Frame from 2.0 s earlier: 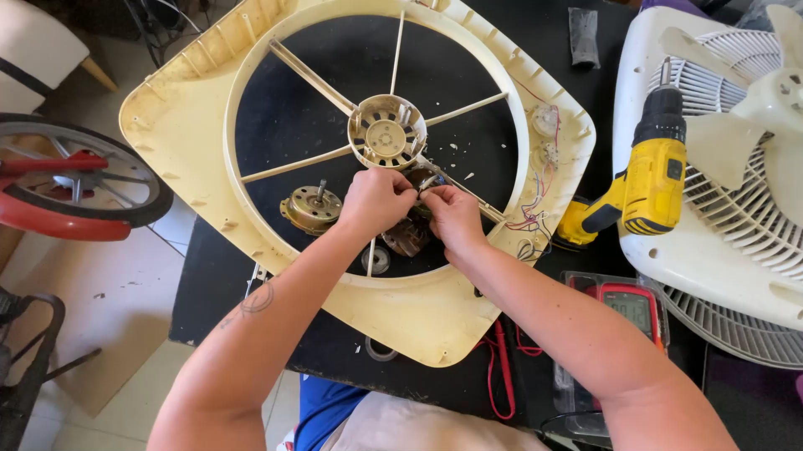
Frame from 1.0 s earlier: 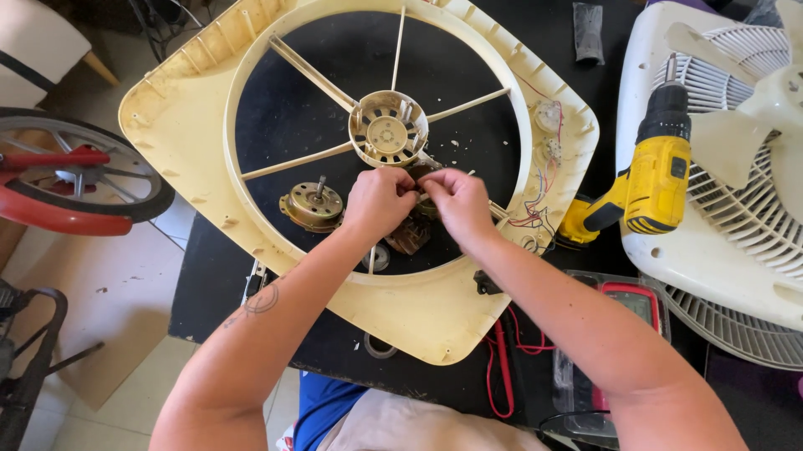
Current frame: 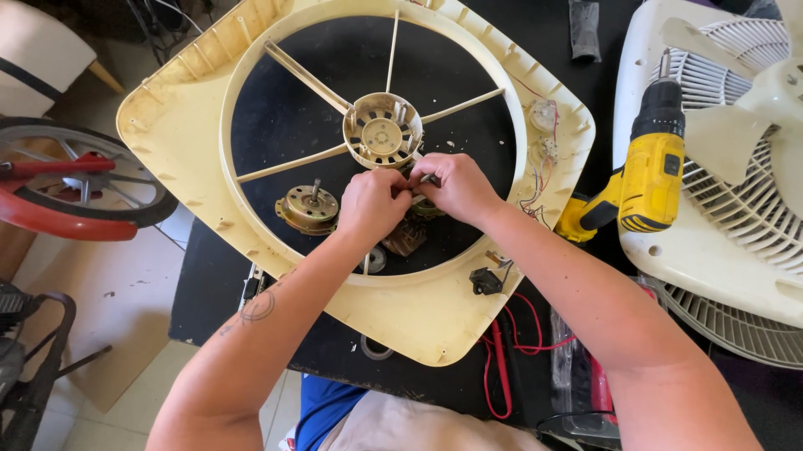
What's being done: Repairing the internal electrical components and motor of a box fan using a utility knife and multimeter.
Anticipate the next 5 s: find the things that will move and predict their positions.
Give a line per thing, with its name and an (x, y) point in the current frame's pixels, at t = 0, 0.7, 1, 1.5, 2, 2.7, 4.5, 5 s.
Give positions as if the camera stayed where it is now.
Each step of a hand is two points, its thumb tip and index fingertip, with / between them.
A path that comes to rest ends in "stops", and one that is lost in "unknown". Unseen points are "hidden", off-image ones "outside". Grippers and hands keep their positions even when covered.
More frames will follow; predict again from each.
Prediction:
fan motor lead wires: (417, 189) (415, 189) (412, 180) (409, 186) (410, 185) (396, 212) (446, 183) (441, 182)
left hand: (408, 195)/(408, 191) (406, 192)/(407, 190) (412, 192)/(410, 189) (404, 188)/(404, 186) (407, 187)/(407, 184) (349, 358)/(350, 359) (409, 192)/(414, 173) (404, 193)/(405, 167)
right hand: (412, 186)/(412, 187) (417, 196)/(409, 188) (415, 185)/(414, 177) (409, 182)/(416, 180) (416, 178)/(417, 181) outside/(520, 432) unknown

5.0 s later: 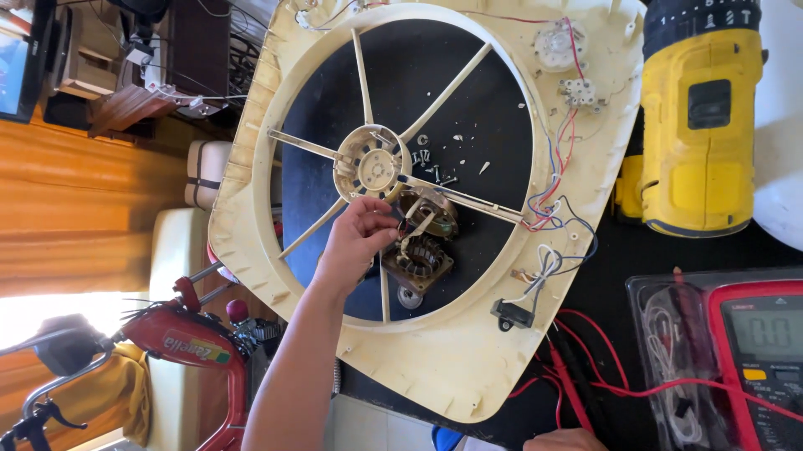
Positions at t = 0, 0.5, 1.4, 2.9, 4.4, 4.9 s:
fan motor lead wires: (410, 223) (403, 234) (397, 242) (371, 253) stops
left hand: (397, 235)/(390, 206) (388, 233)/(383, 224) (402, 235)/(405, 226) (392, 242)/(396, 232) (382, 243)/(390, 238) (381, 244)/(390, 238)

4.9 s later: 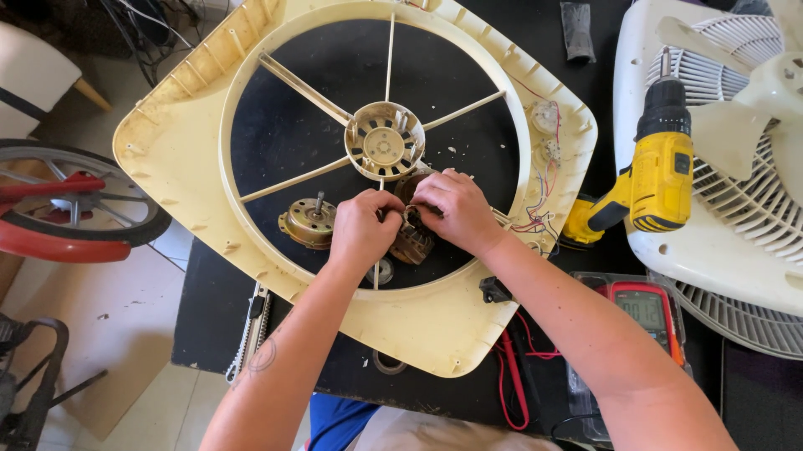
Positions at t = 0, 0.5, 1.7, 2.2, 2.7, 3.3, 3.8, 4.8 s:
left hand: (392, 210)/(404, 207) (396, 210)/(405, 204) (401, 216)/(404, 202) (400, 214)/(408, 204) (410, 207)/(406, 200) (405, 203)/(402, 196) (408, 205)/(396, 195) (404, 202)/(385, 194)

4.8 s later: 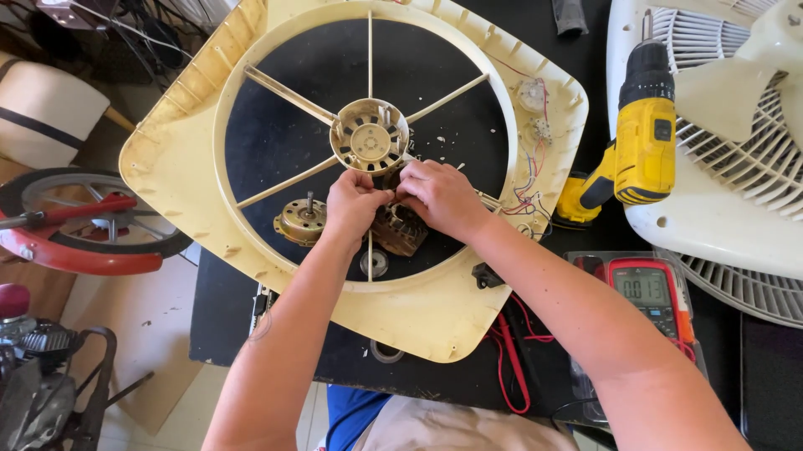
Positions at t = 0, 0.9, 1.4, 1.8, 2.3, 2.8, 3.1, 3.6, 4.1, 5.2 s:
black electrical tape roll: (386, 350) (386, 350) (386, 350) (396, 393) outside outside outside stops
left hand: (390, 194)/(371, 187) (377, 203)/(364, 200) (365, 388)/(360, 365) (368, 406)/(383, 401) outside outside outside outside outside outside
right hand: (401, 200)/(407, 198) (400, 197)/(403, 197) (427, 276)/(423, 267) outside/(443, 437) outside outside outside outside outside outside

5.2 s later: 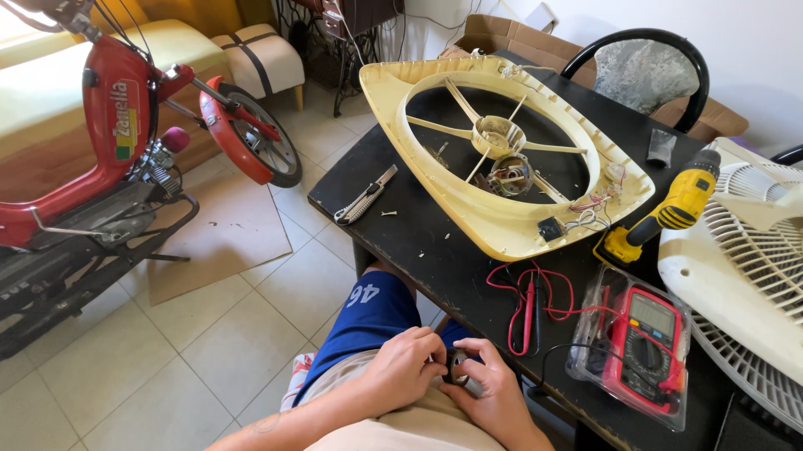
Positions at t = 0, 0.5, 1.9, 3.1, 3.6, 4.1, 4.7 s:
silver utility knife: (366, 197) (366, 197) (366, 197) (398, 305) (404, 372) (407, 374) (392, 372)
left hand: (442, 365)/(441, 365) (443, 356)/(442, 363) (443, 351)/(442, 356) (358, 305)/(376, 298) (380, 384)/(385, 364) (386, 389)/(387, 369) (364, 386)/(372, 366)
right hand: (442, 384)/(456, 381) (442, 386)/(455, 381) (446, 376)/(451, 367) (454, 377)/(461, 349) (445, 382)/(453, 347) (445, 384)/(459, 340) (467, 361)/(464, 362)

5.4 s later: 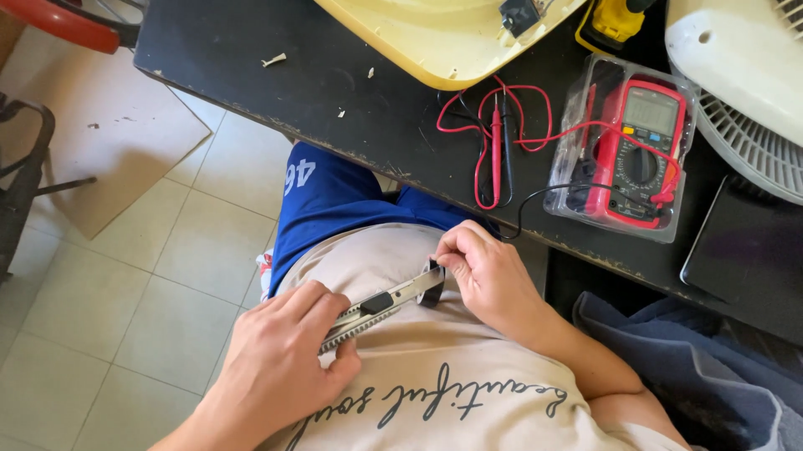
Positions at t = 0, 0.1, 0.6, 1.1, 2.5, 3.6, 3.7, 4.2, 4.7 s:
black electrical tape roll: (432, 287) (432, 290) (429, 302) (434, 299) (411, 258) (449, 252) stops
silver utility knife: (374, 308) (375, 313) (308, 315) (426, 273) (379, 225) (380, 276) (379, 276) (377, 277) (384, 272)
left hand: (351, 339)/(345, 310) (352, 345)/(345, 318) (286, 353)/(285, 333) (429, 336)/(415, 268) (417, 285)/(387, 242) (375, 302)/(356, 276) (377, 301)/(357, 277) (377, 301)/(356, 280) (383, 295)/(361, 278)
right hand: (444, 253)/(446, 259) (444, 258)/(445, 263) (432, 291)/(437, 278) (437, 279)/(433, 271) (415, 296)/(412, 249) (416, 262)/(423, 220) stops

